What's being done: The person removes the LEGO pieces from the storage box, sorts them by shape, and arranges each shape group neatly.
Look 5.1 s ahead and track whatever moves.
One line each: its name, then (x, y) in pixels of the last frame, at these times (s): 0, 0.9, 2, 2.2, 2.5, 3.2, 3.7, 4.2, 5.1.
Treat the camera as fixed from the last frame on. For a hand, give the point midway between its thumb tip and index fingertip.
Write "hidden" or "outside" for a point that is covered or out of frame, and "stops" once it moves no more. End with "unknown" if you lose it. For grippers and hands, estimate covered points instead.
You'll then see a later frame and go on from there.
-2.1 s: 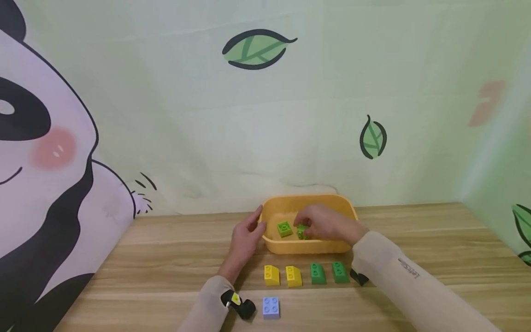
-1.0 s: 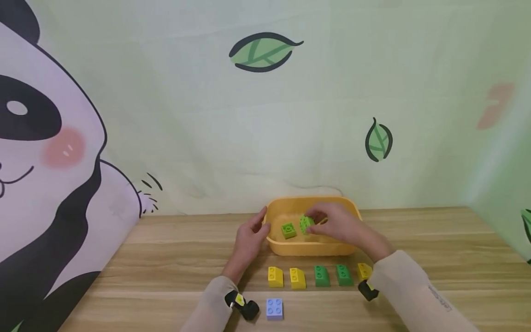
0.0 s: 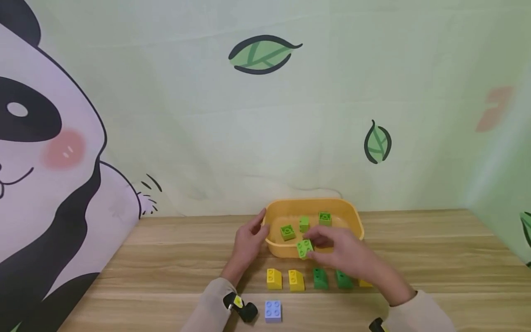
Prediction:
light green square LEGO brick: (305, 248) (305, 267) (299, 295) (297, 301) (298, 306) (299, 310) stops
right hand: (298, 241) (299, 261) (295, 286) (293, 291) (291, 296) (290, 302) (290, 300) (290, 301) (293, 266)

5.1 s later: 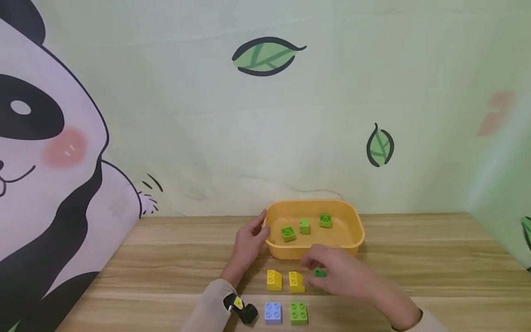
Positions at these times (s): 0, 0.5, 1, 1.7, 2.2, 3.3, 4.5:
light green square LEGO brick: (304, 226) (304, 226) (304, 226) (306, 226) (306, 227) (311, 227) (323, 259)
right hand: (294, 268) (297, 228) (296, 220) (293, 220) (297, 223) (302, 223) (316, 253)

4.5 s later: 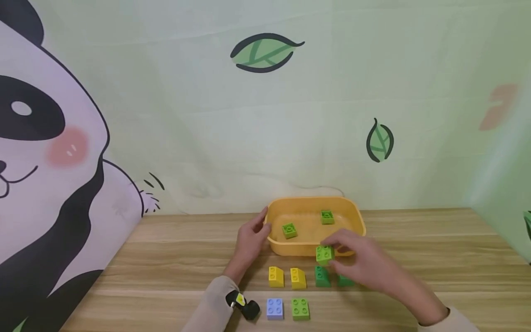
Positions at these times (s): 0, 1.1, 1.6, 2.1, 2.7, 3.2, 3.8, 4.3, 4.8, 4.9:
light green square LEGO brick: (324, 255) (327, 277) (325, 288) (325, 298) (327, 304) stops
right hand: (317, 249) (320, 270) (318, 282) (318, 291) (320, 295) (320, 296) (319, 297) (318, 290) (313, 267) (311, 260)

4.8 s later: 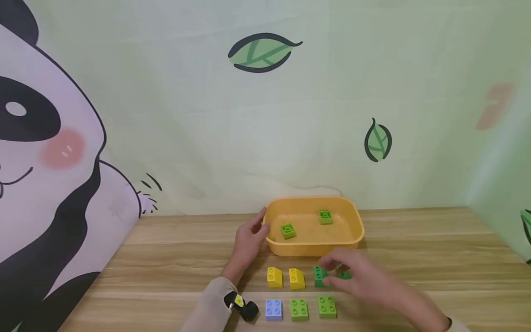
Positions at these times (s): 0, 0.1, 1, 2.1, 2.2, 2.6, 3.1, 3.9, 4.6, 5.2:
light green square LEGO brick: (288, 231) (288, 231) (288, 231) (288, 231) (288, 231) (288, 231) (291, 229) (296, 225) (310, 239) (324, 252)
right hand: (311, 267) (310, 260) (296, 225) (281, 222) (280, 223) (279, 225) (281, 223) (285, 221) (301, 234) (313, 247)

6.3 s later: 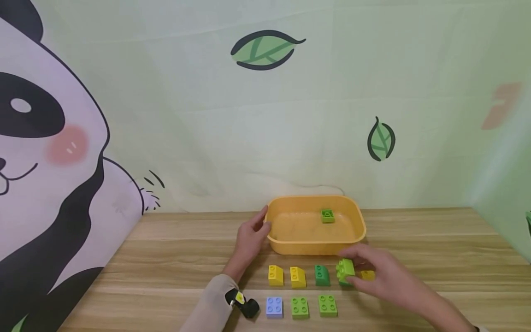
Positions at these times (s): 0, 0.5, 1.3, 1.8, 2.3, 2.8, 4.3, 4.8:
light green square LEGO brick: (345, 271) (349, 277) (353, 293) (351, 300) stops
right hand: (330, 261) (336, 268) (340, 286) (341, 293) (340, 293) (340, 293) (339, 276) (336, 238)

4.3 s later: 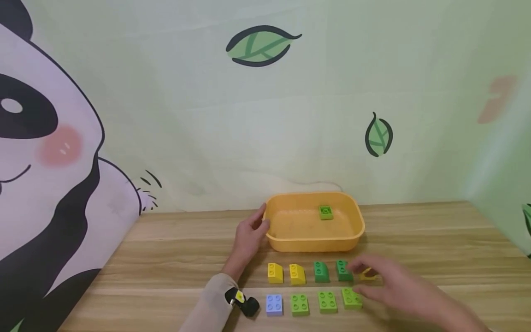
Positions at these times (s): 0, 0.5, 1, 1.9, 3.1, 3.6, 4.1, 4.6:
light green square LEGO brick: (326, 213) (326, 213) (326, 213) (326, 213) (329, 218) (328, 215) (336, 218) (349, 233)
right hand: (338, 272) (334, 235) (325, 216) (316, 210) (317, 218) (317, 213) (322, 214) (337, 225)

